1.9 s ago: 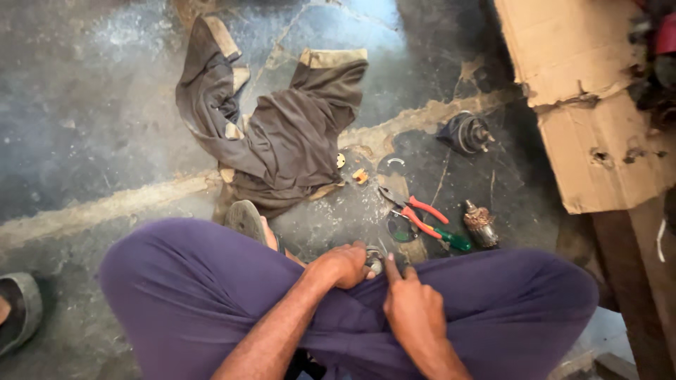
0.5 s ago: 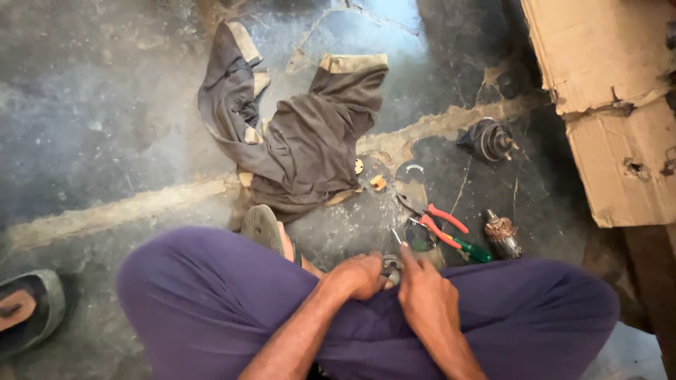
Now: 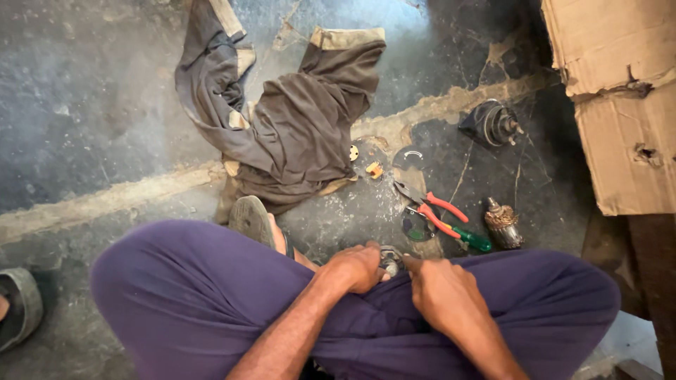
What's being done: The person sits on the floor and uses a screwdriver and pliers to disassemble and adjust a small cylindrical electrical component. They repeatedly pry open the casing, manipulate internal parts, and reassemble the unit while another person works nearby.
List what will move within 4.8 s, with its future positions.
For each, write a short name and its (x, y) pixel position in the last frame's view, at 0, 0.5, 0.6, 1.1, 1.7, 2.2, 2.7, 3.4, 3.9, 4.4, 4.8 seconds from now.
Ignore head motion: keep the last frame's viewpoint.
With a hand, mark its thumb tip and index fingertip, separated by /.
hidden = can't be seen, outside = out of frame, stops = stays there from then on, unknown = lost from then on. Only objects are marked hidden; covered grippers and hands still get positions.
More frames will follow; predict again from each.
small yellow and green screwdriver: (404, 256) (400, 263) (406, 264) (402, 259) (393, 241) (398, 252) (397, 258) (393, 258) (399, 260) (405, 254) (399, 254)
right hand: (414, 270)/(407, 262) (412, 289)/(407, 263) (416, 280)/(409, 263) (413, 274)/(406, 262) (399, 266)/(397, 243) (412, 269)/(407, 267) (406, 291)/(402, 259) (408, 275)/(402, 267) (409, 289)/(404, 261) (415, 270)/(411, 270) (413, 289)/(405, 258)

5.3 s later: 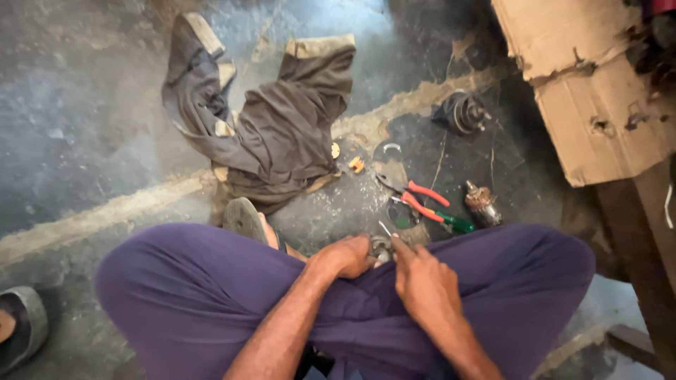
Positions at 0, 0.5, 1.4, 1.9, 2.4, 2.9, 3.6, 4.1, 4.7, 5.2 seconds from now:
small yellow and green screwdriver: (391, 235) (391, 244) (402, 249) (395, 245) (383, 225) (394, 245) (390, 249) (389, 238) (389, 244) (389, 244)
right hand: (400, 262)/(396, 241) (403, 259)/(395, 253) (411, 262)/(406, 260) (404, 257)/(397, 254) (383, 265)/(384, 233) (406, 263)/(398, 249) (405, 273)/(395, 249) (396, 266)/(392, 241) (404, 260)/(398, 257) (400, 275)/(393, 246)

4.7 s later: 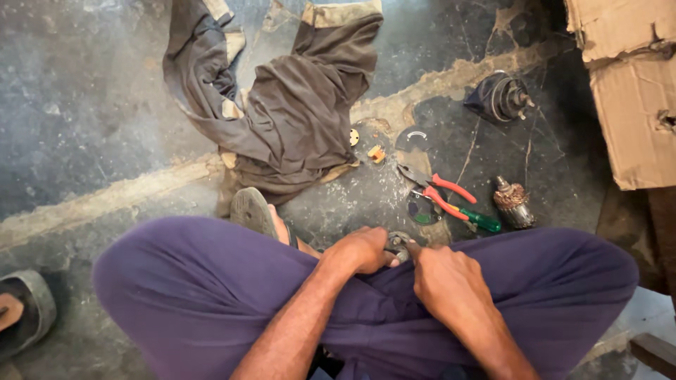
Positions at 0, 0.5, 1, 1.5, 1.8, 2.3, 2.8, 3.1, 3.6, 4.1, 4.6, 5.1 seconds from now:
small yellow and green screwdriver: (409, 242) (409, 241) (409, 238) (410, 235) (411, 233) (417, 246) (405, 241) (400, 237) (407, 252) (404, 246) (401, 239) (397, 226)
left hand: (397, 262)/(383, 246) (393, 260)/(380, 243) (374, 241)/(363, 235) unknown
right hand: (425, 262)/(418, 256) (418, 276)/(412, 243) (410, 243)/(401, 212) (410, 238)/(407, 206) (414, 271)/(413, 234) (427, 264)/(421, 245) (415, 256)/(407, 242) (411, 259)/(403, 239) (415, 266)/(412, 249) (414, 261)/(408, 246) (413, 255)/(412, 254) (410, 252)/(410, 253)

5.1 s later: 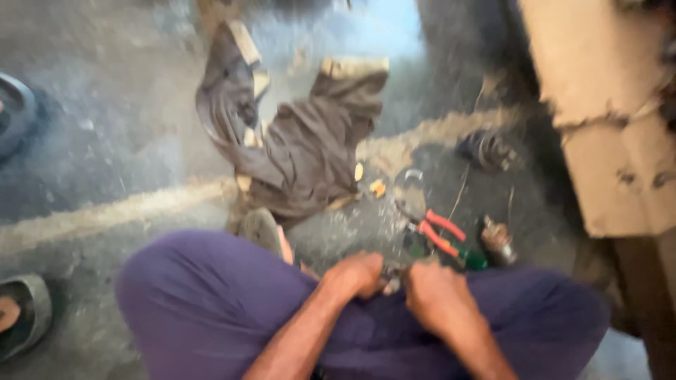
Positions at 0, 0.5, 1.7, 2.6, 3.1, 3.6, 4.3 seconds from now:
small yellow and green screwdriver: (404, 260) (401, 250) (409, 274) (408, 278) (407, 280) (408, 281) (416, 284)
left hand: (387, 287)/(379, 278) (389, 278)/(381, 272) (399, 294)/(385, 281) (398, 294)/(384, 281) (396, 291)/(386, 281) (399, 296)/(385, 283) (401, 297)/(384, 283)
right hand: (417, 286)/(416, 287) (407, 292)/(401, 260) (421, 291)/(422, 296) (413, 308)/(409, 277) (413, 296)/(412, 293) (415, 296)/(412, 292) (421, 292)/(419, 282)

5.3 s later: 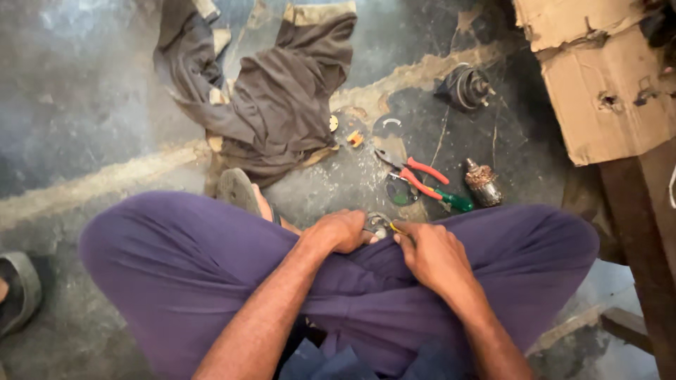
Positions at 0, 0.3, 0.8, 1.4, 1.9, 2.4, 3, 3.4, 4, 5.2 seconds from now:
round metal motor end cap: (377, 226) (378, 227) (380, 229) (380, 229) (380, 226) (377, 226) (376, 221) (368, 218) (376, 218) (361, 189)
small yellow and green screwdriver: (396, 228) (394, 227) (400, 199) (404, 231) (400, 238) (397, 226) (394, 221) (387, 219) (397, 216) (420, 167)
left hand: (375, 240)/(360, 228) (376, 241)/(362, 228) (376, 243)/(362, 228) (376, 241)/(362, 225) (374, 238)/(362, 226) (372, 236)/(357, 226) (371, 231)/(357, 216) (367, 227)/(353, 213) (373, 223)/(357, 207) (360, 184)/(334, 186)
right hand: (398, 236)/(397, 226) (401, 233)/(397, 226) (405, 197)/(394, 195) (411, 242)/(409, 232) (393, 262)/(395, 224) (404, 236)/(400, 227) (395, 255)/(395, 219) (392, 241)/(393, 225) (404, 222)/(408, 224) (419, 180)/(421, 165)

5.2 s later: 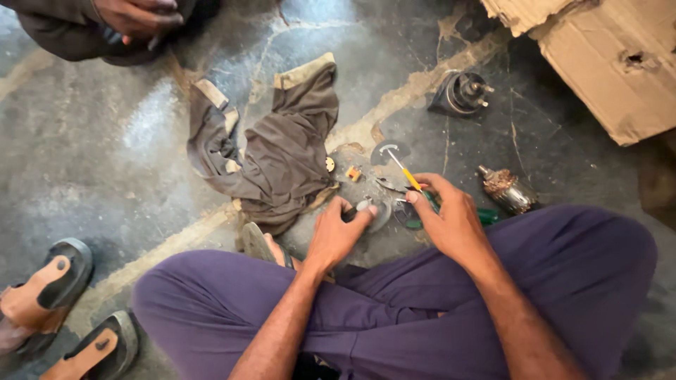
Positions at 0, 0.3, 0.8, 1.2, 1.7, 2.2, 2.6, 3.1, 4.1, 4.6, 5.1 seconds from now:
round metal motor end cap: (373, 213) (337, 185) (339, 190) (341, 209) (351, 219) (361, 242) (360, 247) (359, 245) (356, 235) (359, 223) (346, 216)
small yellow and green screwdriver: (412, 180) (374, 196) (378, 195) (387, 210) (407, 221) (424, 240) (418, 243) (415, 240) (402, 233) (398, 215) (383, 212)
left hand: (367, 209)/(349, 216) (319, 180)/(343, 198) (312, 177)/(338, 203) (326, 183)/(346, 197) (349, 200)/(360, 207) (368, 222)/(370, 231) (369, 230)/(367, 239) (366, 227)/(364, 239) (362, 217)/(365, 225) (358, 206)/(346, 212) (339, 187)/(340, 206)
right hand: (410, 194)/(415, 177) (384, 215)/(379, 186) (387, 214)/(381, 188) (401, 224)/(387, 198) (422, 237)/(405, 214) (436, 251)/(416, 230) (428, 251)/(409, 235) (424, 249)/(406, 235) (413, 242)/(399, 224) (408, 225)/(405, 205) (392, 222)/(398, 214)

